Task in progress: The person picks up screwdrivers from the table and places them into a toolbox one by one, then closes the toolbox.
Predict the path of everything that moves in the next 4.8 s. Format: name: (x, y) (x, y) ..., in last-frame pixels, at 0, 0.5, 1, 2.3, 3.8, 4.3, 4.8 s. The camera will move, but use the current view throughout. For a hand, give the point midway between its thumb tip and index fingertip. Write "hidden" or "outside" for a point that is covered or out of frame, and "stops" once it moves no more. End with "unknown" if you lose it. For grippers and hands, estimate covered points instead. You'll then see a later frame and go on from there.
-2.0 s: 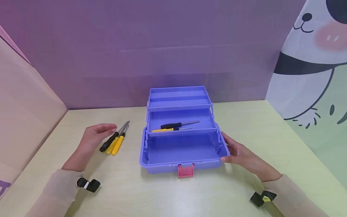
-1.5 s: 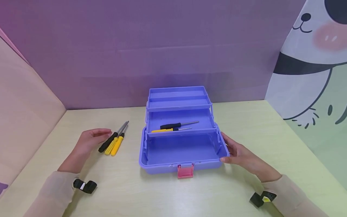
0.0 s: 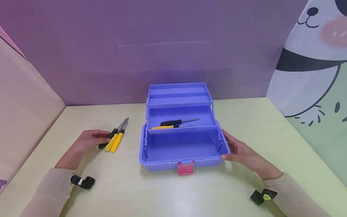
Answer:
black-handled screwdriver: (113, 133) (113, 133) (113, 133) (113, 131) (119, 123) (125, 120) (129, 119)
left hand: (108, 136) (107, 136) (107, 136) (107, 132) (110, 125) (116, 123) (120, 121)

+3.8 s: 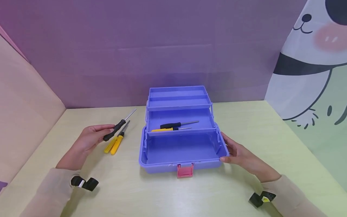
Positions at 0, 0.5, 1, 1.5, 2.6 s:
black-handled screwdriver: (119, 125) (125, 122) (129, 121) (138, 120) (154, 118)
left hand: (111, 127) (116, 125) (120, 123) (129, 122) (142, 120)

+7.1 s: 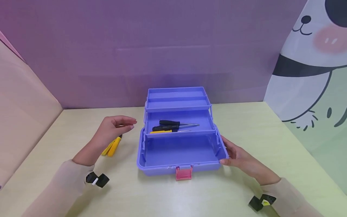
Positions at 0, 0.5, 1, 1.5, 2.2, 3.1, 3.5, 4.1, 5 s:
yellow-handled screwdriver: (111, 144) (111, 144) (111, 144) (111, 144) (111, 144) (114, 140) (114, 139) (114, 140) (114, 131)
left hand: (132, 123) (122, 129) (115, 134) (110, 139) (105, 141) (105, 146) (105, 146) (105, 145) (104, 137)

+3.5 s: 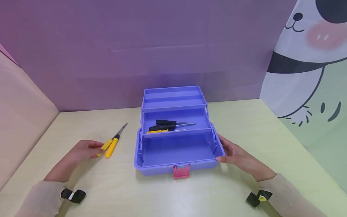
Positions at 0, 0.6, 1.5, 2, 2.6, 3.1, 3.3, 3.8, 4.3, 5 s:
yellow-handled screwdriver: (111, 140) (111, 140) (110, 132) (111, 129) (116, 127) (118, 124) (120, 123) (132, 121) (146, 118) (162, 116)
left hand: (102, 147) (102, 147) (101, 138) (101, 135) (104, 134) (106, 131) (108, 130) (118, 125) (131, 121) (147, 118)

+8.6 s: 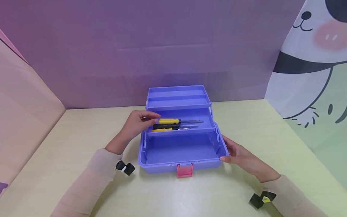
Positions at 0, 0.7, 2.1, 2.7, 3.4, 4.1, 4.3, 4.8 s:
left hand: (155, 119) (131, 122) (115, 132) (113, 136) (113, 140) (115, 144) stops

